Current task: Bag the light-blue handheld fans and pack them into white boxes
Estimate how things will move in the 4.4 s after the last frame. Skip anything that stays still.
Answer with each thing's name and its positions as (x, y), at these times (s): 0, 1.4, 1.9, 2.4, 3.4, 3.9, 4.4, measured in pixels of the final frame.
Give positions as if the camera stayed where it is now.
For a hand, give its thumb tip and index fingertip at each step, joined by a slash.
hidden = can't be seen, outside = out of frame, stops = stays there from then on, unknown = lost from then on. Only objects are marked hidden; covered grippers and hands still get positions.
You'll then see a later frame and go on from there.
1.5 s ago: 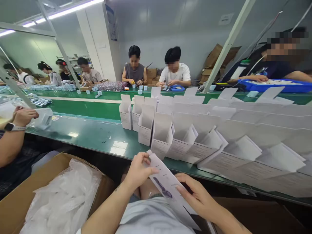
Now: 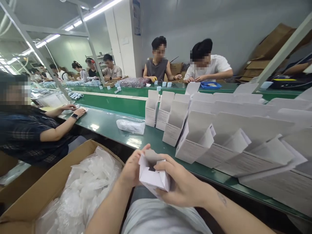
white product box with fan picture: (154, 173) (119, 152) (141, 137) (136, 126) (135, 133) stops
bubble-wrapped light-blue fan: (131, 126) (131, 126) (131, 126) (128, 119) (133, 111) (149, 113) (145, 114)
left hand: (142, 157)/(151, 155) (97, 144)/(109, 140) (136, 158)/(130, 129) (128, 125)/(129, 119) (131, 114)/(131, 106) (143, 122)/(149, 105) (135, 125)/(131, 120)
right hand: (162, 186)/(155, 170) (121, 166)/(116, 139) (139, 147)/(147, 125) (140, 140)/(138, 124) (136, 135)/(138, 119) (136, 120)/(136, 114) (134, 119)/(135, 119)

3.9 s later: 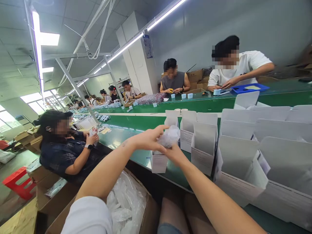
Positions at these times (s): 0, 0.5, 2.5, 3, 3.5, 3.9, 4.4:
white product box with fan picture: (159, 162) (157, 161) (158, 114) (163, 113) (169, 113) stops
left hand: (164, 150)/(168, 130) (156, 151)/(151, 144) (164, 121)/(160, 115) unknown

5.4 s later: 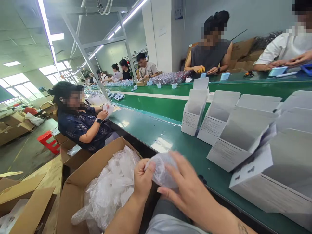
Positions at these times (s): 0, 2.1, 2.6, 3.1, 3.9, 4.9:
bunch of bubble-wrap bags: (163, 170) hidden (177, 167) (174, 176) (146, 172) (126, 157)

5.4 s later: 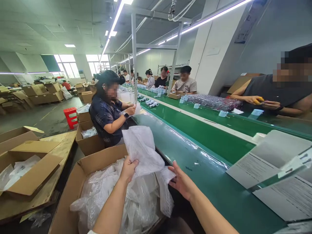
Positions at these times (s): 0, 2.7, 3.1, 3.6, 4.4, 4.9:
bunch of bubble-wrap bags: (149, 162) (192, 230) (177, 199) (183, 221) outside outside
left hand: (140, 160)/(137, 155) (113, 161)/(113, 159) (155, 184)/(155, 182) (157, 189)/(165, 191) (167, 222)/(157, 203) (152, 202)/(148, 199)
right hand: (171, 160)/(166, 167) (197, 209)/(193, 209) (204, 188)/(169, 183) (180, 214)/(171, 191) (173, 215)/(173, 211) unknown

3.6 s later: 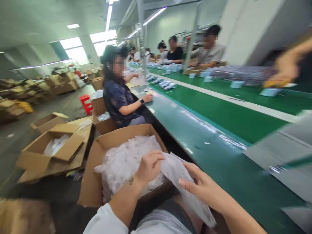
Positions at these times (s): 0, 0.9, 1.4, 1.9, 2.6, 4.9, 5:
bunch of bubble-wrap bags: (183, 183) (168, 195) (182, 193) (194, 192) (175, 176) (192, 189) (194, 193)
left hand: (161, 159)/(169, 161) (167, 181)/(159, 168) (159, 170)/(155, 168) (157, 135)/(156, 135) (178, 160)/(170, 149) (162, 144)/(159, 147) (161, 144)/(157, 146)
right hand: (180, 177)/(175, 162) (173, 178)/(175, 176) unknown

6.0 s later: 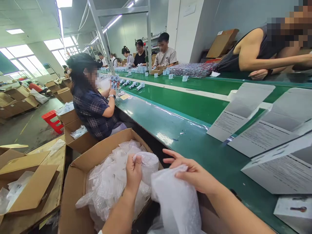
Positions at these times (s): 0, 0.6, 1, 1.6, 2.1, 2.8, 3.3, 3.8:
bunch of bubble-wrap bags: (175, 200) (169, 185) (180, 175) (177, 167) (166, 188) (175, 192) (178, 188) (171, 178)
left hand: (138, 157)/(140, 160) (156, 169)/(154, 171) (174, 205)/(179, 200) (132, 158)/(132, 159) (144, 160)/(147, 156) (132, 148)/(133, 148) (159, 187)/(162, 180) (137, 144)/(136, 146)
right hand: (173, 170)/(170, 168) (171, 164)/(169, 164) (183, 151)/(184, 150) (179, 158)/(177, 158) (169, 170)/(165, 166) (177, 161)/(175, 161) (175, 168)/(172, 166) (178, 170)/(172, 163)

